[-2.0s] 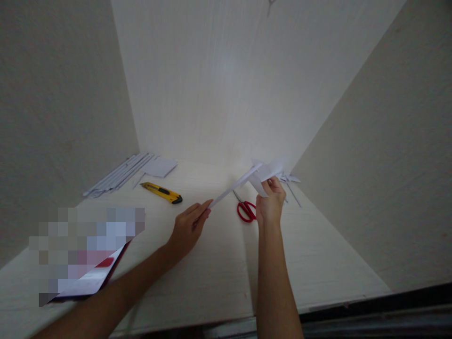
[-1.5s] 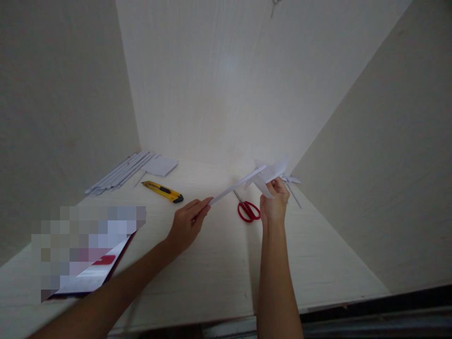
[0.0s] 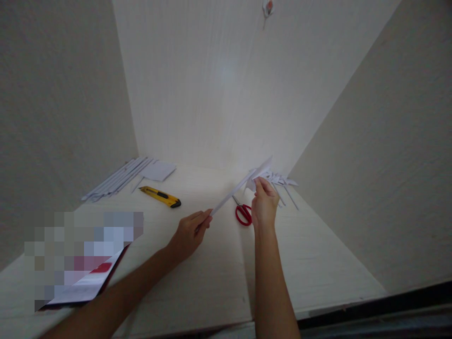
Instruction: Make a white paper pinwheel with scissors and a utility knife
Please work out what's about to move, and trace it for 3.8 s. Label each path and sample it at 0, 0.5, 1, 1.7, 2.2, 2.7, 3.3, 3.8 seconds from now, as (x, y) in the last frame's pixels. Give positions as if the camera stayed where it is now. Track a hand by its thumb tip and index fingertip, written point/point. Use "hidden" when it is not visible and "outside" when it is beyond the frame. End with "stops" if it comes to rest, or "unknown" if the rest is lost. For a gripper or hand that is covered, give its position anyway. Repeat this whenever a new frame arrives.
white paper pinwheel on a stick: (251, 176) (228, 168) (211, 163) (212, 160) (231, 158) (254, 174) (253, 177) (251, 177)
left hand: (211, 220)/(216, 216) (214, 212)/(217, 213) (208, 206)/(212, 208) (208, 203)/(212, 204) (209, 209)/(211, 206) (212, 215)/(215, 214) (214, 218)/(217, 218) (213, 218)/(217, 217)
right hand: (255, 179)/(254, 177) (255, 179)/(255, 178) (207, 195)/(204, 196) (204, 199)/(205, 200) (232, 191)/(232, 193) (259, 190)/(263, 187) (263, 193)/(265, 192) (258, 182)/(260, 182)

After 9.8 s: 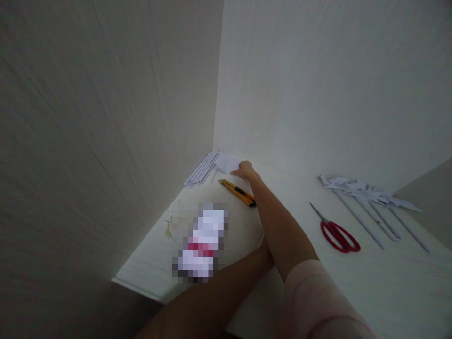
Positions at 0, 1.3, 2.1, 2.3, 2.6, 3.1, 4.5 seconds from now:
white paper square: (228, 164) (225, 164) (226, 165) (226, 163) (227, 161) (287, 186) (298, 226)
right hand: (231, 173)/(240, 167) (224, 173)/(225, 166) (228, 169)/(226, 168) (232, 167)/(229, 168) (235, 157)/(233, 158) (299, 204)/(291, 199) (316, 239)/(315, 250)

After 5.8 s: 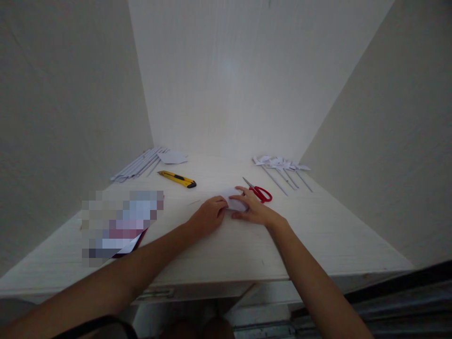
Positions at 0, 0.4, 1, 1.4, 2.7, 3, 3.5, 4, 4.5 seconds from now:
white paper square: (232, 200) (231, 195) (233, 188) (231, 185) (230, 195) (227, 198) stops
left hand: (223, 209)/(229, 211) (225, 198)/(224, 199) (232, 201)/(231, 190) (228, 194)/(226, 192) (230, 196)/(228, 188) (223, 188)/(225, 195) (226, 192)/(227, 191) (226, 191)/(225, 194) (226, 191)/(226, 196)
right hand: (234, 218)/(230, 200) (238, 201)/(234, 199) (246, 195)/(234, 190) (237, 197)/(234, 192) (240, 189)/(239, 185) (234, 193)/(235, 192) stops

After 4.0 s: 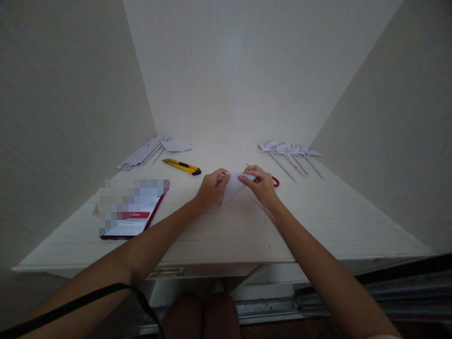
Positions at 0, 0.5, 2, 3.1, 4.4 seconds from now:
white paper square: (232, 185) (233, 184) (233, 178) (232, 177) (242, 173)
left hand: (231, 176)/(231, 179) (231, 176)/(231, 181) (224, 174)/(228, 173) (225, 170)/(228, 170) (235, 173)/(235, 174)
right hand: (239, 177)/(239, 177) (238, 177)/(240, 177) (249, 173)/(246, 171) (248, 173)/(247, 172) (244, 178)/(241, 175)

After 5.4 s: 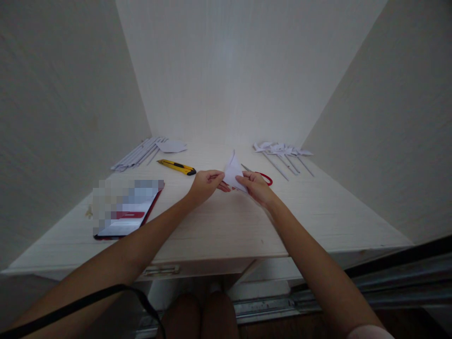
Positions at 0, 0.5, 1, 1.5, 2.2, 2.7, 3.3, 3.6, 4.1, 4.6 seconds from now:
white paper square: (234, 173) (233, 174) (236, 178) (244, 181) (237, 178) (236, 180) (236, 180) (236, 179) (232, 172) (229, 168)
left hand: (230, 175)/(229, 178) (229, 177)/(227, 178) (229, 180)/(230, 183) (234, 188)/(237, 190) (229, 180)/(230, 183) (229, 180)/(229, 184) (230, 179)/(231, 181) (231, 179)/(230, 182) (227, 175)/(226, 177) (221, 171)/(220, 172)
right hand: (235, 179)/(232, 177) (235, 181)/(232, 178) (240, 177)/(236, 174) (247, 163)/(245, 160) (238, 155)/(235, 155) (240, 154)/(235, 157) (236, 163)/(234, 165) (235, 167)/(235, 170) (232, 176)/(232, 179) (232, 181)/(232, 184)

